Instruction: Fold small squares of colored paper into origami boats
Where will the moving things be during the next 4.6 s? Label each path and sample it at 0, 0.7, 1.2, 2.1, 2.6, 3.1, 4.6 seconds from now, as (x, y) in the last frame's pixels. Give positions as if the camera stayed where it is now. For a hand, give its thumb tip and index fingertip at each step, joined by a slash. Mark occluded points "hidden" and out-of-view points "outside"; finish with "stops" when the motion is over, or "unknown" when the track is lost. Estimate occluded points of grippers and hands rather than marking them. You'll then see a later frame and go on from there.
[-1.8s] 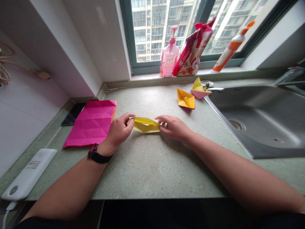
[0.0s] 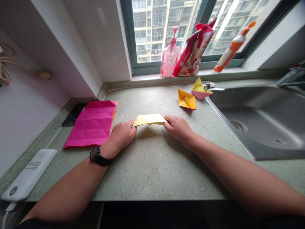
yellow paper boat: (150, 120) (150, 121) (150, 118) (148, 120) (154, 125) (199, 82) (205, 91)
left hand: (134, 126)/(134, 130) (134, 128)/(133, 135) (135, 128)/(133, 134) (138, 127)/(134, 133) (140, 120)/(134, 137) (149, 131)/(137, 135) (173, 104)/(171, 109)
right hand: (165, 123)/(166, 127) (165, 124)/(167, 128) (165, 123)/(162, 126) (156, 129)/(153, 125) (160, 121)/(159, 124) (203, 88)/(200, 92) (204, 89)/(201, 94)

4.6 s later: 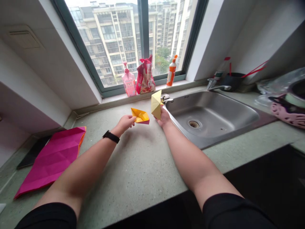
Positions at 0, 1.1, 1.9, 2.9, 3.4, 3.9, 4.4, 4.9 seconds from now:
yellow paper boat: (157, 104) (122, 138) (123, 137) (121, 140) (121, 140) (120, 140) (120, 142) (119, 143)
orange and pink paper boat: (141, 116) (110, 149) (110, 148) (111, 149) (111, 149) (111, 150) (115, 153) (116, 156)
left hand: (135, 120)/(135, 124) (107, 144)/(103, 153) (107, 144)/(104, 153) (108, 143)/(107, 152) (109, 143)/(108, 152) (110, 142)/(109, 151) (112, 143)/(111, 151) (112, 142)/(112, 151)
right hand: (155, 103)/(155, 107) (120, 135)/(128, 139) (121, 134)/(128, 139) (120, 138)/(126, 143) (120, 140)/(126, 144) (119, 140)/(125, 144) (120, 144)/(122, 143) (121, 142)/(119, 142)

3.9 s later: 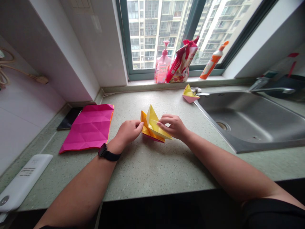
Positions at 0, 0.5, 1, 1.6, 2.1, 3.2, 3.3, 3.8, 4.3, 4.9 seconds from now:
yellow paper boat: (156, 124) (153, 125) (152, 126) (150, 129) (149, 128) (148, 129) (149, 129) (150, 129) (149, 127) (147, 126)
orange and pink paper boat: (149, 131) (150, 135) (152, 138) (151, 140) (151, 139) (150, 143) (151, 142) (152, 139) (155, 128) hidden
left hand: (143, 124)/(140, 132) (144, 125)/(141, 132) (145, 124)/(142, 133) (144, 130)/(141, 133) (144, 130)/(141, 133) (141, 125)/(142, 123) (144, 128)/(147, 125) (146, 128)/(145, 133) (145, 124)/(144, 126) (142, 123)/(142, 126)
right hand: (157, 123)/(159, 129) (154, 127)/(154, 127) (155, 126)/(152, 126) (154, 128)/(153, 129) (154, 129)/(151, 131) (156, 128)/(153, 131) (156, 127)/(153, 131) (155, 127)/(153, 130) (155, 134)/(149, 122) (155, 133)/(151, 129)

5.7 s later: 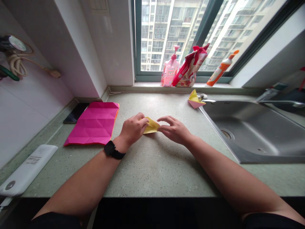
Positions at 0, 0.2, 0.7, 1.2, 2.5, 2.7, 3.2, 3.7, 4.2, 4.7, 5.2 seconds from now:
yellow paper boat: (151, 126) (144, 120) (148, 119) (145, 125) (145, 125) (145, 125) (145, 125) (156, 111) (184, 105) stops
orange and pink paper boat: hidden hidden hidden (148, 134) (147, 134) (147, 134) (146, 135) (157, 120) (183, 112) (184, 112) (185, 113)
left hand: (148, 124)/(148, 125) (157, 135)/(155, 132) (154, 131)/(151, 133) (140, 117)/(135, 109) (138, 122)/(136, 109) (137, 120)/(136, 109) (138, 116)/(140, 115) (134, 110)/(135, 109) (137, 113)/(140, 114) (140, 115)/(141, 116) (141, 121)/(145, 117)
right hand: (160, 129)/(157, 131) (157, 130)/(157, 133) (157, 132)/(157, 133) (157, 133)/(156, 136) (157, 132)/(157, 135) (157, 132)/(157, 135) (157, 133)/(156, 135) (166, 120)/(165, 121) (189, 111)/(186, 109) (172, 118)/(167, 116) (162, 121)/(162, 124)

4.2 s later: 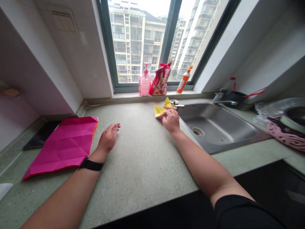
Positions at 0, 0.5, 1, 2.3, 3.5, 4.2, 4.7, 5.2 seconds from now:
magenta paper sheet: (66, 144) (66, 144) (66, 144) (69, 142) (78, 132) (131, 112) (130, 133) (122, 147)
left hand: (116, 125)/(120, 125) (119, 127)/(122, 127) (121, 132)/(125, 128) (80, 164)/(80, 158) (82, 144)/(85, 144) (102, 95)/(99, 99) (99, 140)/(97, 133) (121, 166)/(128, 144)
right hand: (164, 116)/(162, 115) (150, 125)/(146, 123) (142, 130)/(142, 132) (143, 132)/(142, 134) (143, 133)/(141, 134) (145, 121)/(146, 113) (149, 119)/(151, 114) (144, 126)/(146, 114)

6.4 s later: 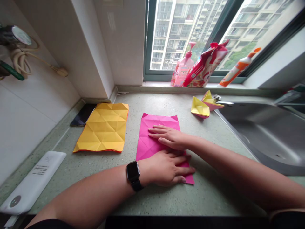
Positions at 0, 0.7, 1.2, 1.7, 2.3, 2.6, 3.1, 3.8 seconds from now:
left hand: (187, 182)/(194, 171) (191, 191)/(197, 175) (187, 184)/(193, 169) (187, 188)/(193, 170) (181, 171)/(186, 158) (168, 159)/(173, 148) (182, 200)/(195, 186) (139, 176)/(146, 171)
right hand: (158, 141)/(147, 136) (144, 125)/(138, 116) (156, 115)/(151, 110) (162, 119)/(162, 110) (166, 132)/(161, 125) (165, 130)/(160, 123) (165, 128)/(160, 123) (170, 127)/(166, 125)

